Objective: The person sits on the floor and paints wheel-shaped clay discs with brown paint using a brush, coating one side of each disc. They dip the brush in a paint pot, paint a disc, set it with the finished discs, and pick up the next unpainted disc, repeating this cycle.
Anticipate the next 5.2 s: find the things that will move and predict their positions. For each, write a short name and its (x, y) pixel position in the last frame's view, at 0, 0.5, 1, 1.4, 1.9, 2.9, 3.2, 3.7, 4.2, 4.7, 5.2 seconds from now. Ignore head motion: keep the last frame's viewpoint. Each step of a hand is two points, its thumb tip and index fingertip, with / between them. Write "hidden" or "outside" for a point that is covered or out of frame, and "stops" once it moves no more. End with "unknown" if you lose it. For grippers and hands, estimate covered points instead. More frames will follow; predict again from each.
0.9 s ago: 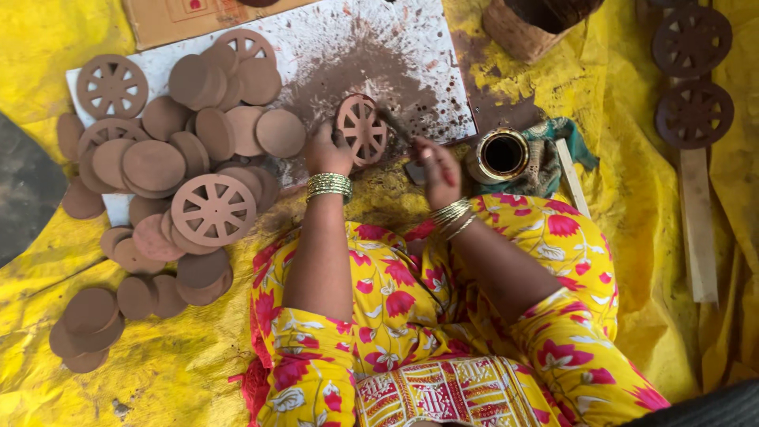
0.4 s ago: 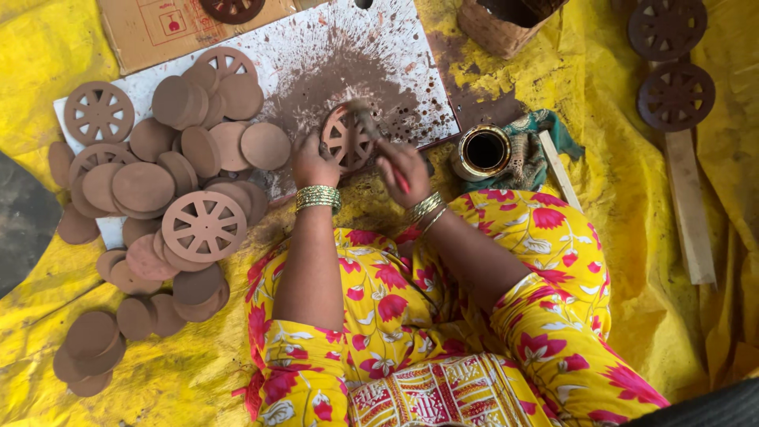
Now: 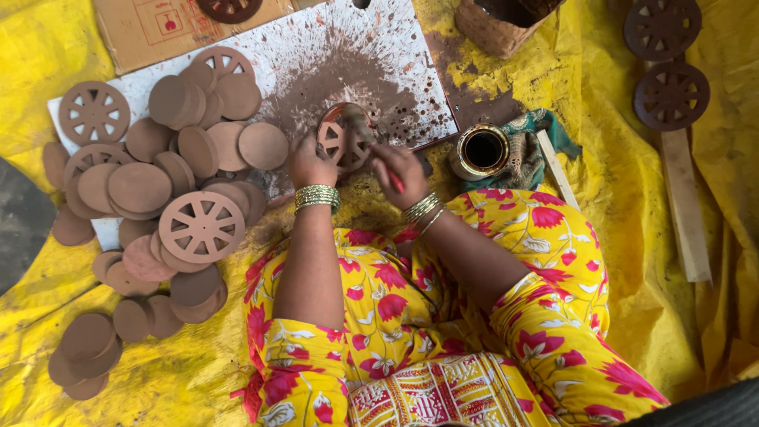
spoked clay wheel disc: (344, 138) (345, 138) (342, 140) (341, 142) (341, 142) (342, 136) (342, 135) (343, 135) (347, 133) (345, 145) (346, 162)
red-handled paintbrush: (377, 154) (386, 143) (387, 168) (386, 176) (388, 157) (380, 177) (377, 179) (380, 174) (373, 173) (394, 153) (383, 161)
left hand: (318, 148)/(313, 129) (318, 151)/(312, 132) (314, 151)/(310, 138) (314, 150)/(306, 139) (314, 150)/(307, 140) (316, 146)/(310, 142) (318, 144)/(311, 141) (322, 141)/(313, 134) (322, 137)/(321, 131) (317, 137)/(320, 138) (317, 141)/(315, 146)
right hand: (375, 162)/(372, 144) (385, 151)/(382, 138) (388, 176)/(383, 165) (386, 184)/(382, 175) (386, 167)/(383, 157) (385, 177)/(379, 173) (379, 182)/(374, 178) (384, 173)/(378, 174) (381, 182)/(373, 173) (393, 165)/(390, 147) (387, 176)/(381, 161)

